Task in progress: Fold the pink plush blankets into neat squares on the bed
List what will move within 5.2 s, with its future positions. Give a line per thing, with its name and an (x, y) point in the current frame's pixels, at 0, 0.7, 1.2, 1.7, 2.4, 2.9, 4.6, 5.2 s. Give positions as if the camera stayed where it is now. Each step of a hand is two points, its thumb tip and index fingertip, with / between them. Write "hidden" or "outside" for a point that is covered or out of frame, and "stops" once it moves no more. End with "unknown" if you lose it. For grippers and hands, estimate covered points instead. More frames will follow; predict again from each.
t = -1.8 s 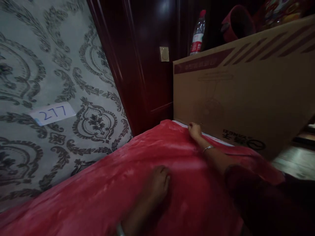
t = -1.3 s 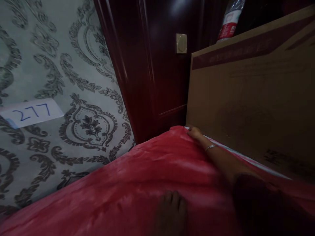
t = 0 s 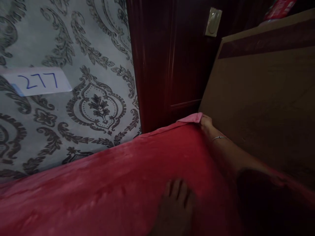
pink plush blanket: (108, 200) (103, 199) (109, 194) (109, 194) (109, 194) (109, 194) (147, 180) (151, 174)
left hand: (192, 207)/(193, 193) (192, 217)/(194, 188) (193, 215)/(197, 189) (197, 214)/(199, 194) unknown
right hand: (196, 112)/(196, 113) (187, 132)/(186, 128) (208, 142)/(207, 136) (262, 193)/(260, 180) (276, 227)/(275, 204) outside outside outside

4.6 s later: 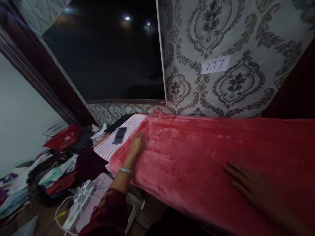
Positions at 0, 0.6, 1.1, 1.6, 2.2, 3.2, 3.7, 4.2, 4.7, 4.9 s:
pink plush blanket: (231, 157) (236, 157) (242, 172) (233, 167) (235, 169) (224, 170) (229, 169) (237, 169) (234, 164) (234, 164)
left hand: (142, 138)/(144, 135) (133, 129)/(133, 129) (154, 128)/(154, 129) (155, 136)/(155, 135) (152, 130)/(153, 132) (147, 126)/(147, 126) (149, 128)/(149, 131) (156, 134)/(151, 138) (137, 133)/(138, 132) (137, 134)/(137, 133)
right hand: (232, 181)/(223, 167) (231, 178)/(221, 164) (238, 159)/(231, 157) (225, 153)/(224, 151) (229, 147)/(226, 150) (223, 151)/(221, 152) (232, 147)/(228, 149) (231, 156)/(229, 160) (232, 159)/(230, 159) (231, 159)/(229, 159)

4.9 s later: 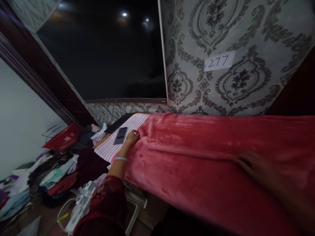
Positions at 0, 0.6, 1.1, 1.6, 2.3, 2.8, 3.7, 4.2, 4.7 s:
pink plush blanket: (236, 163) (239, 163) (244, 166) (243, 163) (258, 166) (261, 170) (302, 196) (281, 181) (269, 171)
left hand: (138, 134)/(138, 133) (133, 128)/(136, 128) (158, 141)/(158, 139) (153, 127)/(152, 129) (151, 116)/(150, 119) (152, 110)/(150, 113) (145, 100)/(137, 107) unknown
right hand: (238, 160)/(234, 159) (236, 158)/(233, 159) (235, 155)/(232, 156) (248, 149)/(241, 145) (287, 167)/(280, 154) (278, 164)/(272, 153) outside unknown

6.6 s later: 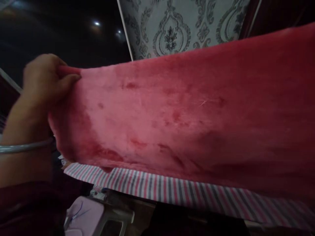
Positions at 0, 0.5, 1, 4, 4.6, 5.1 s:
pink plush blanket: hidden (209, 154) (202, 153) (201, 154) (204, 154) (201, 155)

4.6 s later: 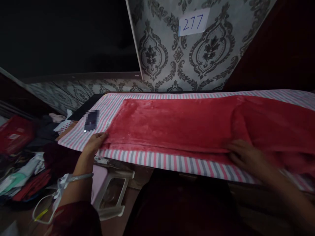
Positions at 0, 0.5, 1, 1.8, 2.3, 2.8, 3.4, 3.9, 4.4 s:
pink plush blanket: (209, 126) (204, 127) (205, 126) (207, 128) (197, 125) (198, 132) (187, 116) (187, 117) (188, 114)
left hand: (111, 133)/(108, 136) (109, 137)/(104, 143) (109, 138)/(102, 143) (108, 136)/(105, 137) (117, 117)/(114, 122) unknown
right hand: (232, 149)/(223, 148) (232, 158)/(225, 154) (230, 161)/(224, 156) (231, 159)/(223, 154) unknown

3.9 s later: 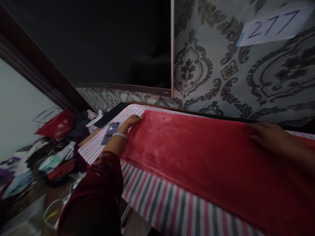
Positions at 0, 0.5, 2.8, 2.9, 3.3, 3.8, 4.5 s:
pink plush blanket: (234, 164) (239, 165) (230, 161) (230, 154) (231, 155) (221, 145) (218, 147)
left hand: (143, 119)/(140, 122) (127, 145)/(123, 142) (265, 170)/(255, 144) outside (305, 197)/outside (313, 202)/outside (308, 199)/outside
right hand: (246, 135)/(242, 132) (218, 203)/(208, 185) unknown

